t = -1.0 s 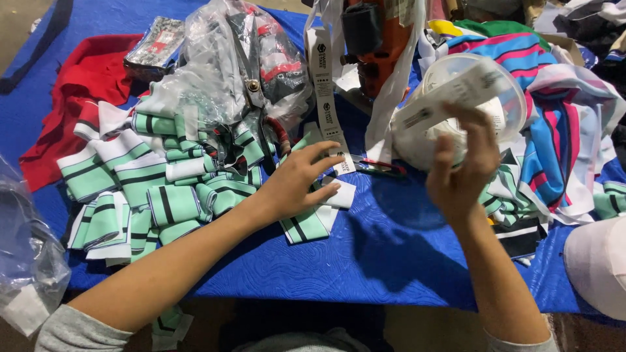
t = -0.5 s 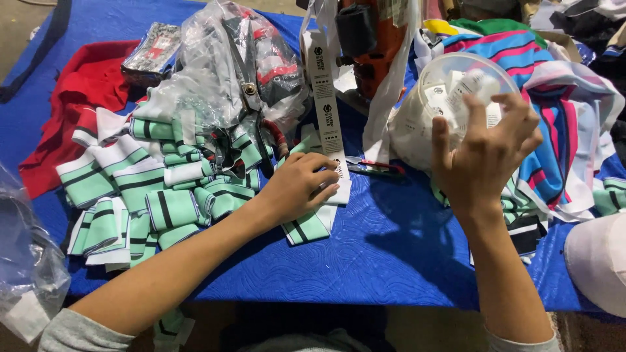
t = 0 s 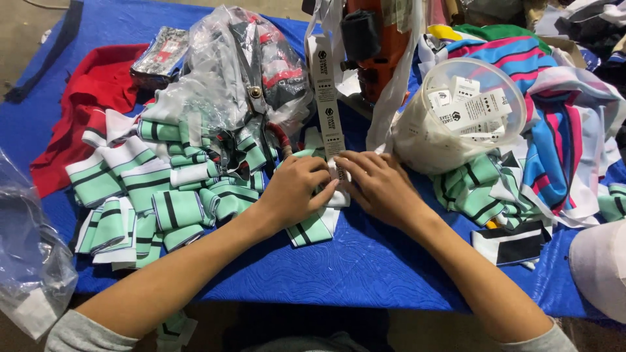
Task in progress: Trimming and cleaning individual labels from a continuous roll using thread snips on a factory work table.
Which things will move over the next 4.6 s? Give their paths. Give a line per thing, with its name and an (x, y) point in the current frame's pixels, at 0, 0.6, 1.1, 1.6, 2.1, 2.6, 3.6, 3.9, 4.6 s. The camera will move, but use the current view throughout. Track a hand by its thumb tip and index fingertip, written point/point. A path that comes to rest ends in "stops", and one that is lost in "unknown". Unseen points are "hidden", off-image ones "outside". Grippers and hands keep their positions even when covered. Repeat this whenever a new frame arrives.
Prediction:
white printed label strip: (330, 117) (335, 110) (322, 136) (327, 136) (327, 130) (327, 131) (328, 129) (327, 125) (332, 129)
red and black thread snips: (377, 171) (377, 171) (377, 171) (377, 171) (377, 171) (367, 168) (372, 186) (363, 198) (359, 201)
left hand: (338, 185)/(327, 188) (337, 166)/(333, 158) (325, 164)/(331, 156) (331, 180)/(337, 166) (329, 173)/(338, 162) (333, 178)/(337, 151) (332, 195)/(342, 173) (332, 200)/(344, 179) (339, 210)/(353, 187)
right hand: (345, 182)/(336, 160) (355, 168)/(349, 163) (326, 228)/(323, 227) (337, 213)/(348, 205) (334, 217)/(352, 225) (359, 174)/(363, 158) (386, 186)/(363, 184) (372, 197)/(358, 207) (360, 205)/(356, 224)

